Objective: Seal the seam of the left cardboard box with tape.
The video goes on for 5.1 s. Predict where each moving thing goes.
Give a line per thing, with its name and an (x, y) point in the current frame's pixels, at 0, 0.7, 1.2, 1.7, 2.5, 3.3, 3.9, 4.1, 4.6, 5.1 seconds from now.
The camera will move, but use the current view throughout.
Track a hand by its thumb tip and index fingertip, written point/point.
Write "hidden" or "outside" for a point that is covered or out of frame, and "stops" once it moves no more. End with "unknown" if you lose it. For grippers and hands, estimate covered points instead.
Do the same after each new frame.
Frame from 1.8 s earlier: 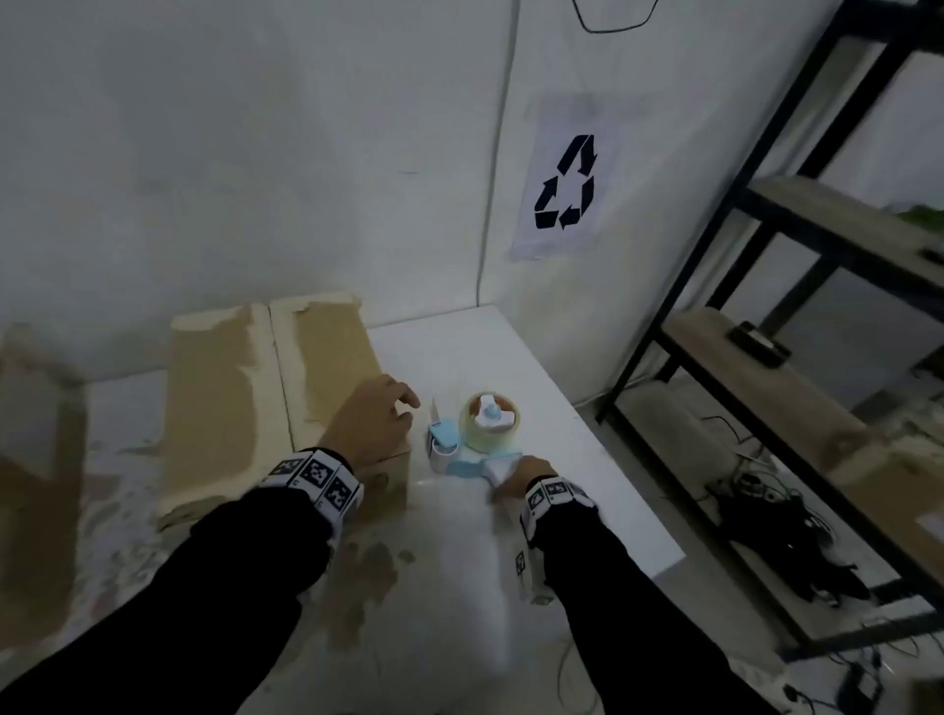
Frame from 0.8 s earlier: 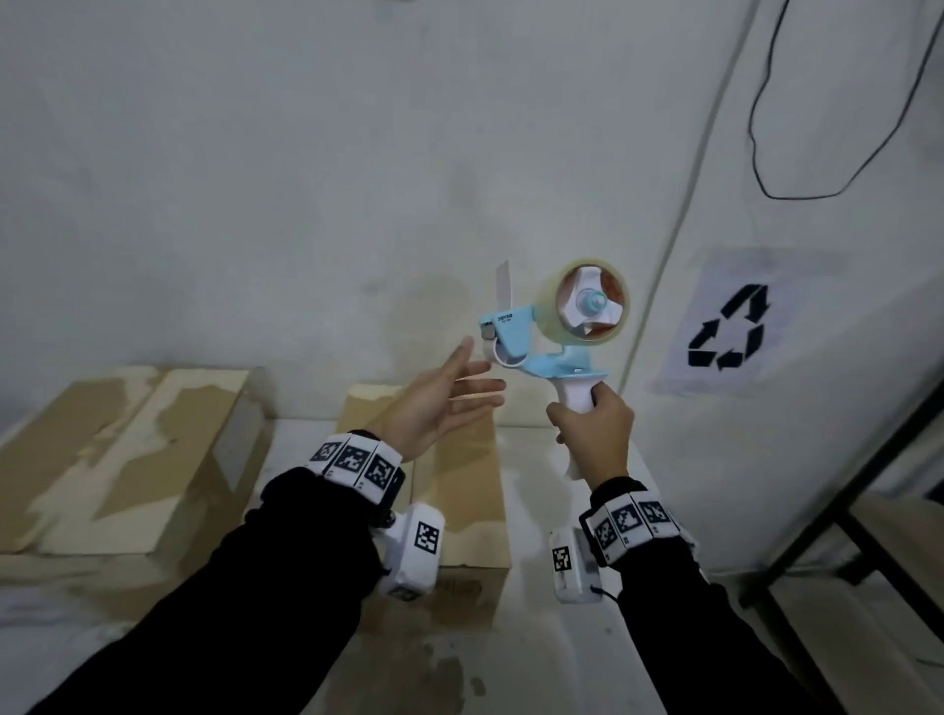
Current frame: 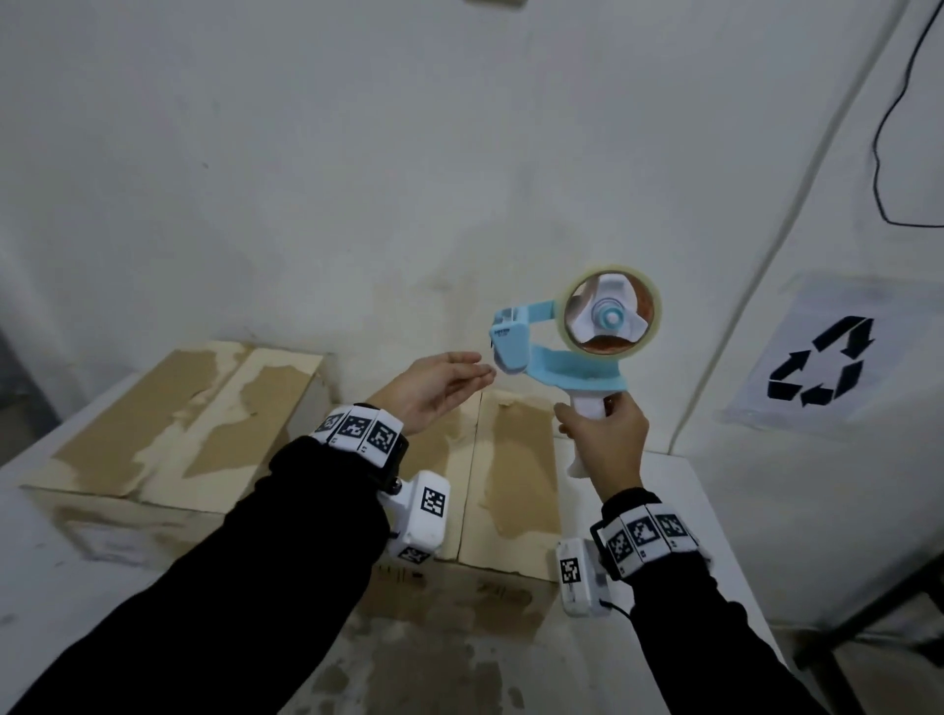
blue and white tape dispenser: (583, 346) (388, 339) (223, 306) (217, 292) (249, 310) (258, 324) (221, 338) (220, 340) (221, 339) (211, 352)
cardboard box with torn flaps: (180, 442) (180, 442) (180, 442) (180, 442) (180, 442) (182, 443) (166, 452) (167, 454) (154, 450) (162, 460)
left hand: (480, 370)/(482, 358) (333, 382)/(337, 381) (184, 349)/(179, 349) (202, 330)/(209, 312) (243, 341)/(248, 335) (229, 353)/(236, 352) (217, 359)/(223, 345) (219, 361)/(226, 342) (211, 352)/(225, 356) (211, 369)/(231, 359)
right hand: (559, 409)/(580, 400) (380, 401)/(387, 404) (199, 368)/(202, 376) (196, 349)/(193, 352) (224, 364)/(216, 362) (233, 373)/(220, 377) (193, 393)/(189, 396) (191, 396)/(188, 398) (195, 394)/(189, 397) (183, 410)/(182, 408)

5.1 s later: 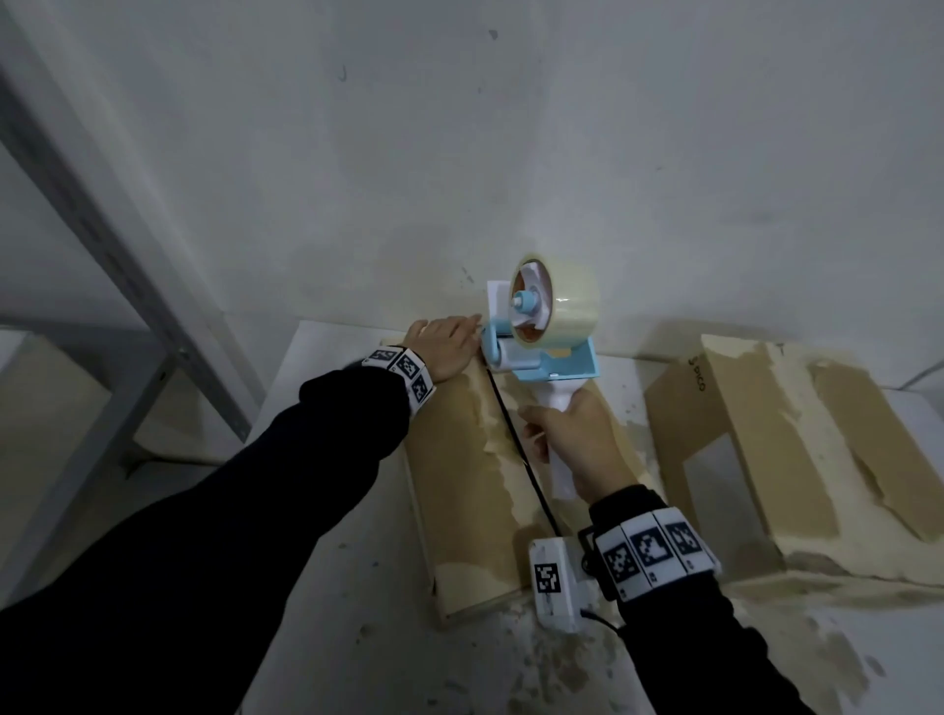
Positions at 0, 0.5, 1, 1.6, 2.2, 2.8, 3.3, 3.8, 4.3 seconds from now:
blue and white tape dispenser: (546, 335) (545, 341) (549, 362) (582, 441) (614, 408) (585, 444) (575, 453) (577, 464) (621, 563)
left hand: (475, 336)/(475, 315) (479, 356)/(493, 334) (477, 356)/(492, 335) (488, 354)/(506, 330) (497, 379)/(496, 352) (478, 388)/(502, 370) (500, 427)/(517, 401) (502, 437)/(518, 406) (513, 439)/(527, 409)
right hand: (524, 411)/(529, 410) (529, 415)/(535, 418) (538, 442)/(542, 442) (562, 538)/(572, 557) (581, 505)/(608, 525) (566, 539)/(574, 558) (562, 539)/(565, 555) (560, 554)/(568, 562) (591, 669)/(592, 659)

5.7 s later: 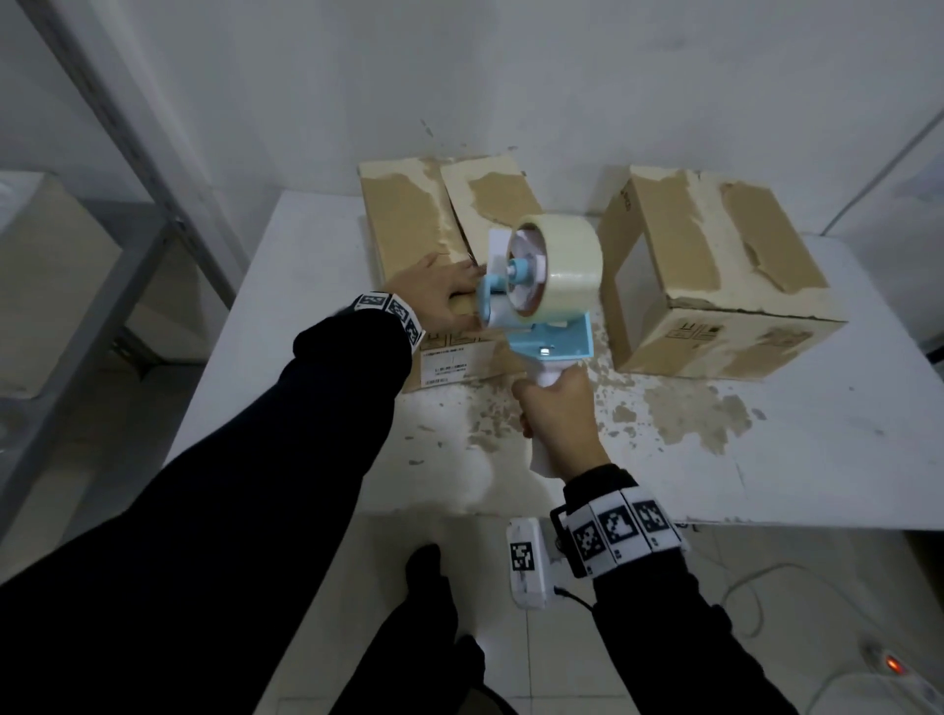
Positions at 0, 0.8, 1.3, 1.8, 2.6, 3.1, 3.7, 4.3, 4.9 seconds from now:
blue and white tape dispenser: (541, 304) (546, 333) (538, 336) (637, 381) (584, 332) (560, 321) stops
cardboard box with torn flaps: (457, 265) (463, 265) (463, 264) (470, 266) (436, 258) (437, 251) stops
left hand: (490, 326)/(494, 277) (482, 335)/(489, 257) (487, 337)/(487, 266) (483, 336)/(490, 261) (427, 324)/(440, 252) (429, 303)/(438, 249) (414, 173)/(406, 145) (425, 194)/(410, 152) (405, 175)/(409, 172)
right hand: (518, 384)/(516, 376) (547, 413)/(550, 417) (563, 415)/(566, 410) (612, 455)/(619, 446) (559, 380)/(583, 380) (581, 283)/(594, 301) (425, 170)/(428, 165) (412, 152)/(434, 164) (413, 208)/(423, 180)

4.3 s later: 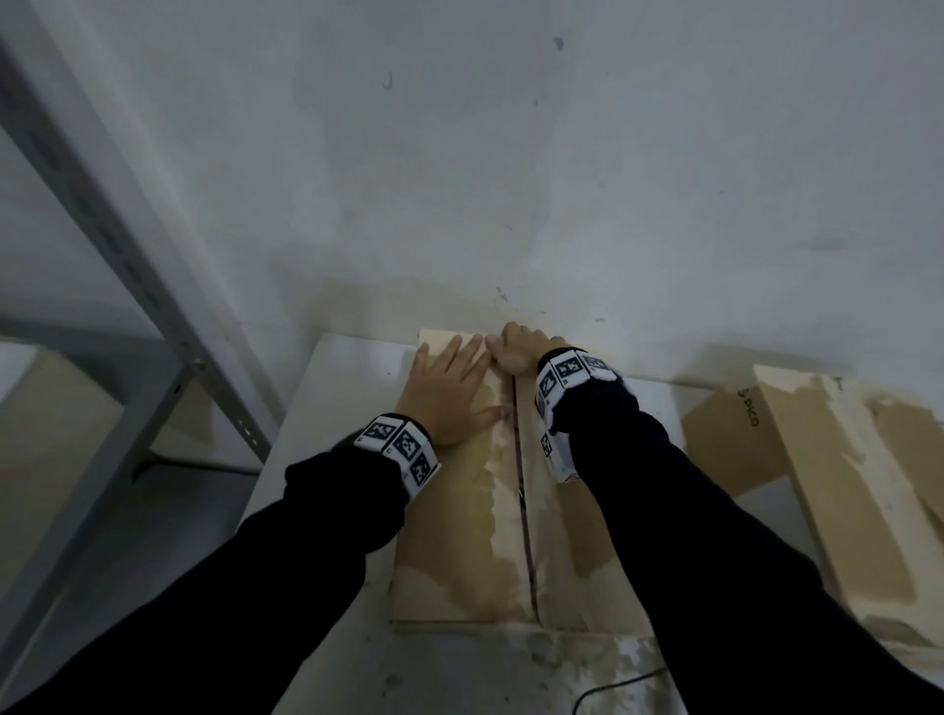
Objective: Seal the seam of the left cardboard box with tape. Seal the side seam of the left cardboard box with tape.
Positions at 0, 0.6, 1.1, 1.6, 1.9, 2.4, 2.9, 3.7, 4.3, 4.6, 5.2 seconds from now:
blue and white tape dispenser: (705, 653) (705, 653) (705, 653) (705, 653) (705, 653) (705, 653) (705, 653) (705, 653) (705, 653) (705, 653) (710, 634)
left hand: (506, 406)/(488, 343) (487, 388)/(484, 363) (509, 422)/(490, 347) (512, 425)/(521, 375) (514, 417)/(505, 359) (503, 417)/(503, 362) (502, 423)/(503, 377) (523, 681)/(512, 550) (510, 650)/(508, 606) (524, 643)/(508, 605) (504, 676)/(472, 577)
right hand: (489, 339)/(510, 342) (490, 422)/(500, 374) (523, 431)/(529, 377) (513, 433)/(522, 376) (513, 424)/(530, 377) (498, 458)/(507, 408) (494, 516)/(503, 457) (525, 620)/(519, 543) (531, 642)/(517, 597) (544, 643)/(519, 599) (684, 645)/(741, 643)

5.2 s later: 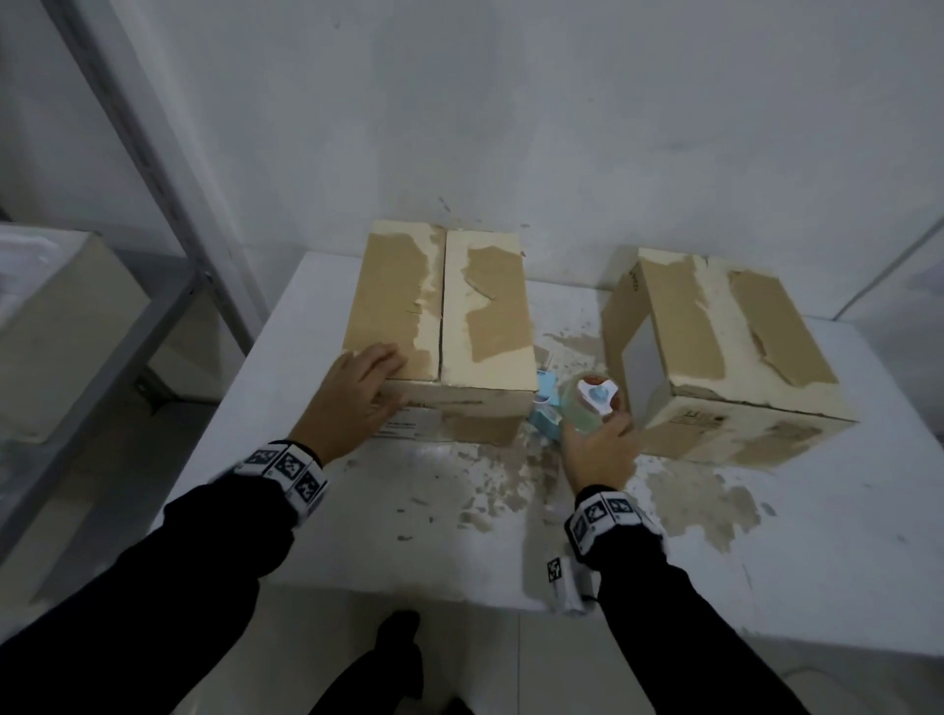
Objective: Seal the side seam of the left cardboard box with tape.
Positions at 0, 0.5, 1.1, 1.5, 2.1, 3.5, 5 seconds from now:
blue and white tape dispenser: (575, 408) (579, 403) (617, 275) (533, 192) (455, 144) (460, 137) (412, 172)
left hand: (409, 393)/(399, 359) (408, 407)/(398, 360) (384, 391)/(398, 361) (421, 189)/(450, 232) (380, 186)/(388, 185) (378, 189)/(384, 187) (372, 228)/(343, 223)
right hand: (558, 419)/(606, 425) (563, 436)/(576, 444) (577, 341)/(585, 348) (508, 291)/(516, 290) (451, 218)/(464, 233) (479, 188)/(494, 192) (441, 211)/(458, 207)

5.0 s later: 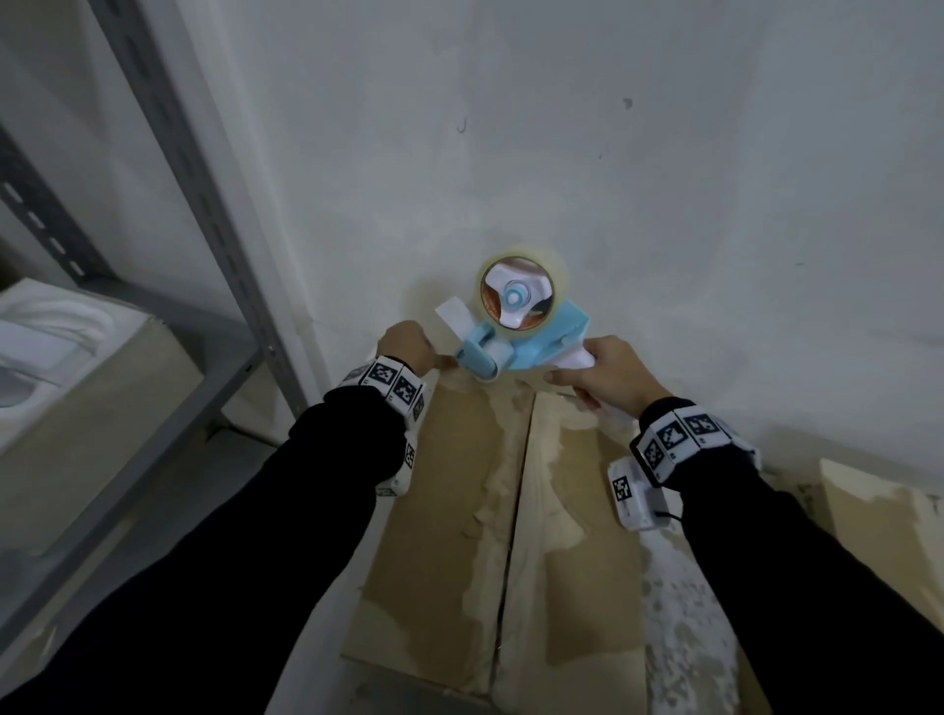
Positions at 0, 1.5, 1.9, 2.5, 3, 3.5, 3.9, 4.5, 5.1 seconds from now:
blue and white tape dispenser: (519, 324) (620, 347) (638, 362) (653, 351) (656, 362) (737, 411) (795, 464) (759, 474) (779, 456)
left hand: (454, 364)/(421, 346) (471, 368)/(476, 368) (481, 373)/(489, 368) (581, 413)/(563, 390) (589, 431)/(569, 385) (593, 436)/(581, 393) (596, 434)/(583, 389) (652, 482)/(635, 394) (667, 551)/(649, 440)
right hand: (548, 375)/(572, 380) (663, 402)/(687, 406) (689, 419)/(706, 421) (703, 410)/(720, 406) (703, 425)/(717, 419) (797, 478)/(811, 482) (882, 530)/(881, 512) (832, 538)/(835, 520) (825, 540)/(828, 522)

